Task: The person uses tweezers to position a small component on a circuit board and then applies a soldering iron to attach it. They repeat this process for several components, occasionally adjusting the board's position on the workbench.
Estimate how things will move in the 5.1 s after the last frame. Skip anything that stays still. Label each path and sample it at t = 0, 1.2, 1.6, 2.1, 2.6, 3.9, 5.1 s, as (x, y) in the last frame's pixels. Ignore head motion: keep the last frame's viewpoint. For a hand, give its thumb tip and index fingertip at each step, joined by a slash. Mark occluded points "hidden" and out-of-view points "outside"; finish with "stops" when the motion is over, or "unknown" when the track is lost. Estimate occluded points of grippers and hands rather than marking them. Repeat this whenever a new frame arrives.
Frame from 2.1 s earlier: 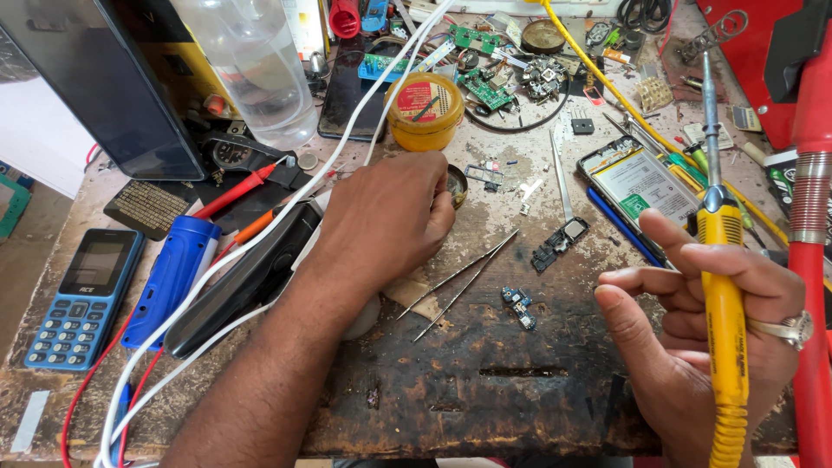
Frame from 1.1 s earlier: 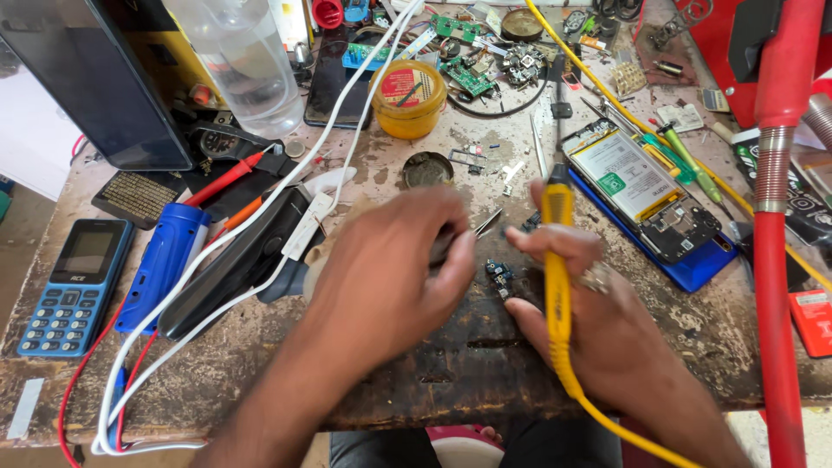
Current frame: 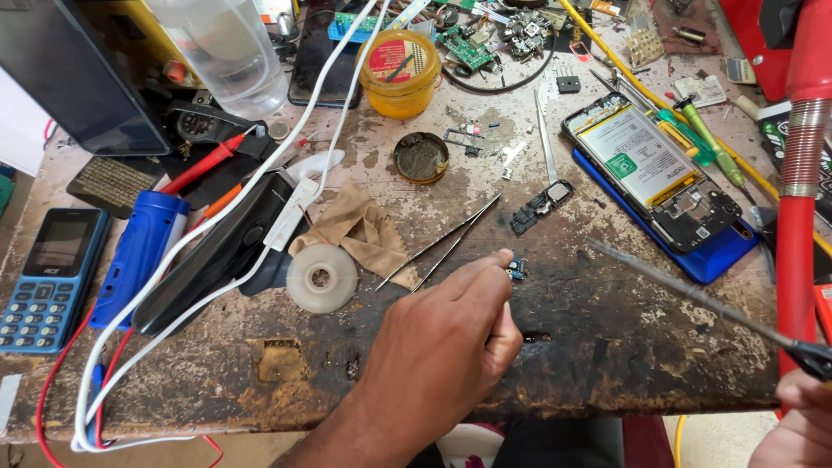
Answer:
yellow-handled soldering iron: (816, 360) (745, 374) (735, 350) (724, 348) (735, 344) (742, 340) (756, 341)
left hand: (507, 309)/(499, 287) (508, 307)/(503, 281) (510, 311)/(501, 294) (513, 313)/(504, 295) (511, 313)/(500, 298) (515, 313)/(503, 295) (522, 317)/(507, 301)
right hand: outside/(825, 362) (809, 400)/(776, 393) (794, 372)/(768, 370) (786, 363)/(774, 363) (794, 358)/(769, 361) (798, 357)/(768, 364) (814, 364)/(772, 361)

